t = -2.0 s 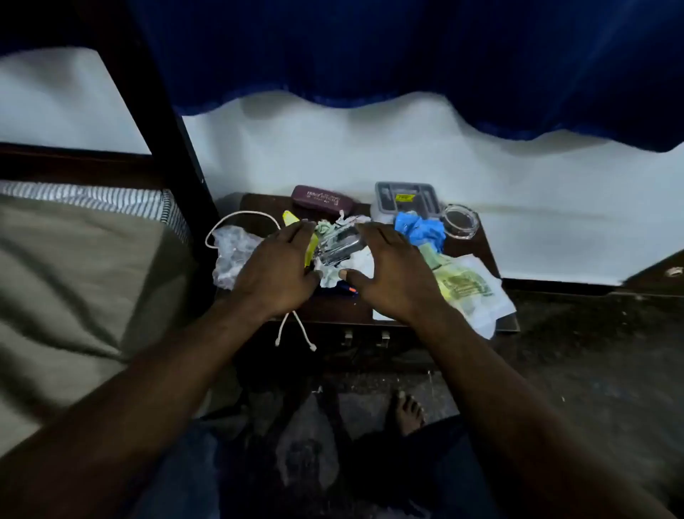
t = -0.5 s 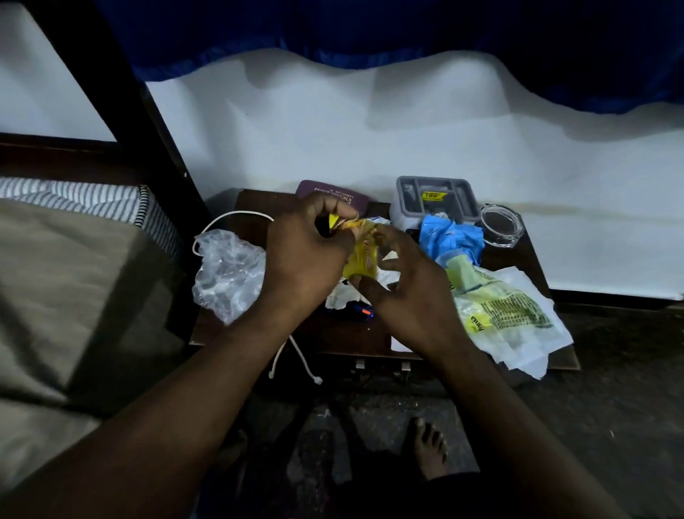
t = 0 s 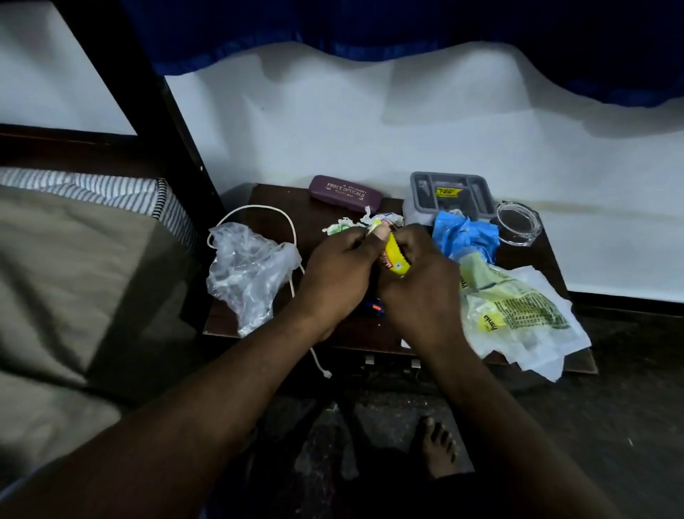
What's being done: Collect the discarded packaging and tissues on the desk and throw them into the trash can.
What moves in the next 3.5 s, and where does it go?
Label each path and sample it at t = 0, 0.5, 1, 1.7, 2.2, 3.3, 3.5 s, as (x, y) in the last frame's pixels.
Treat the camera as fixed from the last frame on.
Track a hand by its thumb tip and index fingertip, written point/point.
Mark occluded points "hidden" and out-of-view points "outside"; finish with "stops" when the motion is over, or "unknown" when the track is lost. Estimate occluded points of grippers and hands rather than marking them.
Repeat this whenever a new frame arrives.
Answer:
yellow snack wrapper: (391, 250) hidden hidden (305, 255) (393, 281) hidden hidden
clear plastic bag: (248, 273) (258, 321) (263, 279) (348, 244) (415, 231) (421, 296) (418, 304)
clear packet with yellow-green print: (511, 306) (511, 306) (511, 306) (511, 306) (511, 306) (496, 260) (503, 281)
blue plastic wrapper: (465, 235) (465, 235) (465, 235) (465, 235) (465, 235) (453, 246) (461, 246)
left hand: (389, 225)/(383, 263) (293, 230)/(277, 235) (268, 272)/(259, 250) (336, 227)/(340, 224) (408, 200)/(438, 236) (444, 227)/(426, 249) (452, 252)/(434, 254)
right hand: (379, 259)/(382, 248) (346, 257)/(355, 256) (338, 259)/(347, 255) (351, 262)/(370, 228) (433, 256)/(431, 232) (485, 277)/(512, 274) (506, 264)/(540, 252)

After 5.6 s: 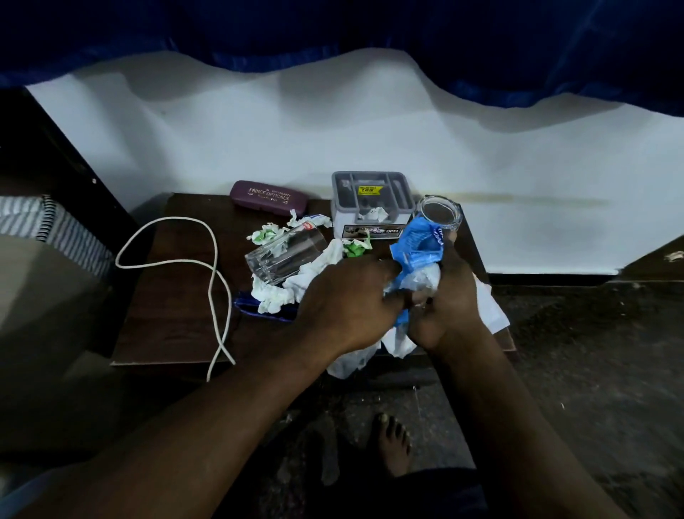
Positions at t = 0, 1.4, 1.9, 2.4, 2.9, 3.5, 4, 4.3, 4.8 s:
clear plastic bag: (353, 358) (283, 327) (304, 317) (330, 306) (429, 384) outside outside outside outside
clear packet with yellow-green print: (419, 280) (389, 280) (393, 285) (388, 307) hidden hidden hidden hidden hidden
blue plastic wrapper: (417, 248) (390, 289) (394, 292) (390, 308) (552, 379) outside outside outside outside
large white tissue: (321, 268) (329, 262) (328, 258) (372, 230) (507, 326) outside outside outside outside
left hand: (418, 291)/(399, 283) (338, 276)/(318, 244) (313, 262)/(311, 243) (367, 252)/(354, 239) (551, 314)/(520, 342) outside outside outside outside
right hand: (436, 237)/(401, 235) (410, 201)/(389, 242) (406, 208)/(391, 245) (396, 215)/(374, 235) (596, 301)/(485, 279) outside outside outside outside

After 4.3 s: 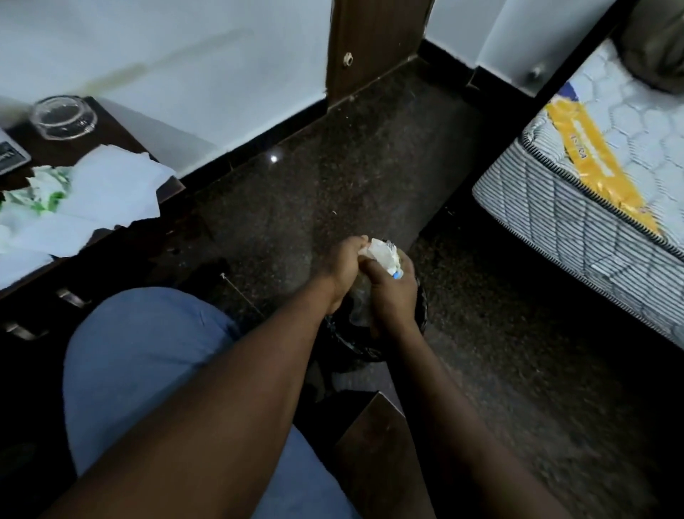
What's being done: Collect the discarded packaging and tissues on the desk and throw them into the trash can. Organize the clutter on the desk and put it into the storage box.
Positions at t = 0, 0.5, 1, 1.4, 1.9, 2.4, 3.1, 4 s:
yellow snack wrapper: hidden (349, 328) (325, 289) (297, 254) (277, 227) (280, 234) stops
clear plastic bag: (361, 284) (363, 320) (338, 283) (311, 248) (306, 227) (300, 224) stops
blue plastic wrapper: (397, 274) (382, 293) (352, 257) (317, 220) (300, 254) (300, 254) (300, 254) hidden
large white tissue: (383, 255) (373, 295) (352, 262) (324, 225) (335, 210) (315, 240) stops
black trash can: (376, 316) (376, 316) (334, 271) (315, 239) (312, 231) stops
left hand: (363, 242)/(387, 261) (345, 303)/(340, 310) (297, 261)/(299, 268) (283, 245)/(277, 253) (292, 218)/(297, 216) (302, 229)/(300, 225) (225, 169)/(233, 164) outside
right hand: (361, 259)/(384, 246) (355, 297)/(377, 289) (329, 262)/(353, 252) (299, 228)/(325, 210) (293, 203)/(346, 196) (313, 216)/(322, 217) (231, 174)/(229, 173) outside

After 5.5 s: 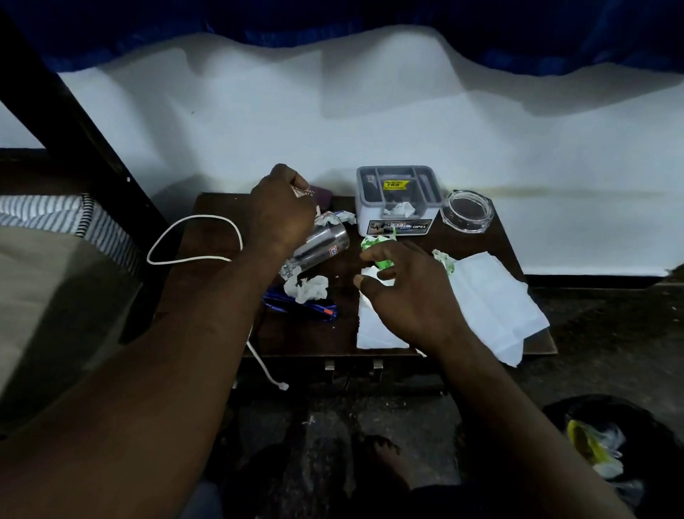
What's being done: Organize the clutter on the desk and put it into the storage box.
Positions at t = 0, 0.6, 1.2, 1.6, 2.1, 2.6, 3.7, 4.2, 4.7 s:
crumpled white wrapper with red print: (336, 217) (336, 217) (336, 217) (336, 217) (336, 217) (336, 217) hidden (315, 191) (349, 201)
crumpled white tissue: (307, 288) (307, 288) (302, 283) (370, 251) (374, 252) (356, 243) (387, 240) (418, 234) (437, 249)
crumpled green wrapper: (376, 249) (376, 249) (376, 249) (376, 249) (376, 249) (376, 249) (376, 249) (376, 249) (388, 257)
left hand: (302, 196)/(302, 188) (322, 194)/(336, 211) (332, 173)/(320, 201) (352, 210)/(339, 210) (352, 211)/(345, 207) (291, 177)/(302, 169) (289, 220)/(288, 223) (302, 177)/(308, 178) (376, 244)/(378, 236)
right hand: (356, 279)/(360, 260) (318, 314)/(317, 288) (289, 321)/(310, 298) (353, 260)/(375, 265) (368, 251)/(386, 248) (364, 233)/(381, 232) (379, 216)/(386, 230) (407, 243)/(392, 227) (447, 231)/(426, 220)

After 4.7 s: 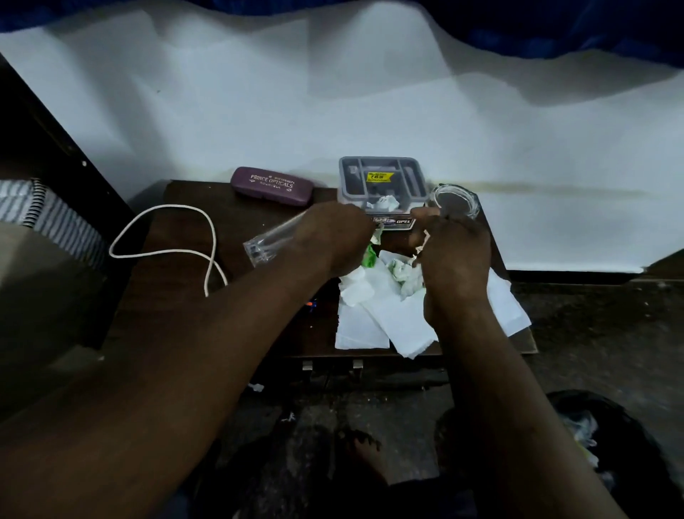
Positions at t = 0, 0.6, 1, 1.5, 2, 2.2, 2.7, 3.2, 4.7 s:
crumpled white wrapper with red print: (328, 193) (370, 206) (381, 229) (355, 224) (321, 217) (304, 214) (281, 202) (317, 220) (338, 227)
crumpled white tissue: (420, 246) (435, 260) (445, 270) (459, 283) (432, 302) (423, 295) (402, 280) (383, 266) (393, 251)
crumpled white-green wrapper: (404, 276) (404, 276) (404, 276) (426, 254) (380, 255) (358, 284) (314, 223) (314, 281) (327, 288)
small white tissue wad: (356, 287) (356, 287) (356, 287) (356, 287) (356, 287) (356, 287) (355, 282) (358, 283) (378, 251)
left hand: (357, 239)/(359, 230) (386, 218)/(377, 206) (398, 246)/(385, 242) (411, 256)/(405, 248) (348, 205)/(373, 201) (353, 248)/(353, 223) (304, 236)/(320, 204) (339, 253)/(341, 232) (376, 224)/(365, 246)
right hand: (430, 227)/(409, 215) (432, 226)/(418, 214) (457, 224)/(445, 221) (471, 223)/(461, 234) (410, 233)/(409, 251) (363, 270)/(370, 286) (340, 297)/(353, 293) (360, 280)/(371, 268) (382, 226)/(372, 232)

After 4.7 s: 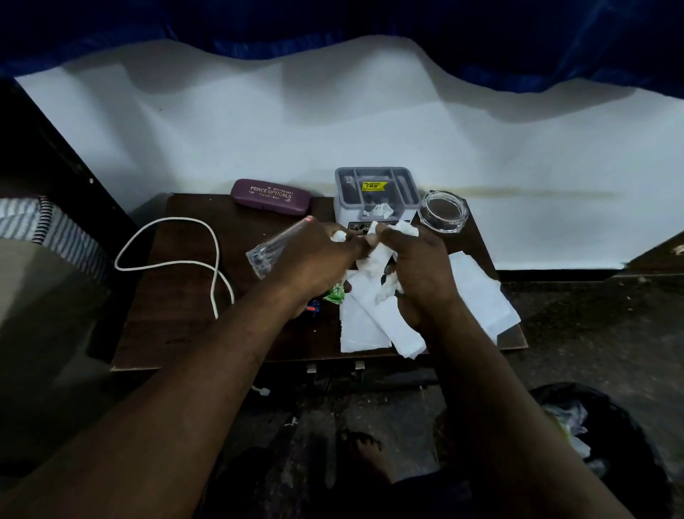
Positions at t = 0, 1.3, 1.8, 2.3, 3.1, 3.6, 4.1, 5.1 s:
crumpled white wrapper with red print: (338, 235) hidden (341, 232) (352, 235) (365, 242) stops
crumpled white tissue: (391, 257) hidden hidden hidden hidden (427, 233) (428, 230) (431, 224)
crumpled white-green wrapper: (336, 293) hidden hidden hidden (363, 297) stops
gray compartment storage box: (376, 198) (376, 198) (376, 193) (381, 203) (390, 221) (393, 227) (397, 225) (391, 210)
white tissue scrap: (381, 211) (381, 211) hidden hidden hidden hidden hidden (401, 221)
left hand: (375, 232)/(365, 252) (389, 258)/(371, 253) (357, 241)/(349, 237) (362, 246)/(360, 205) (366, 254)/(363, 217) (371, 252)/(371, 233) (378, 247)/(375, 220) (374, 253)/(372, 231)
right hand: (380, 234)/(371, 239) (386, 243)/(376, 226) (367, 249)/(372, 212) (369, 254)/(380, 242) (378, 256)/(386, 252) (415, 238)/(411, 237) (388, 272)/(383, 250) (409, 225)/(408, 222)

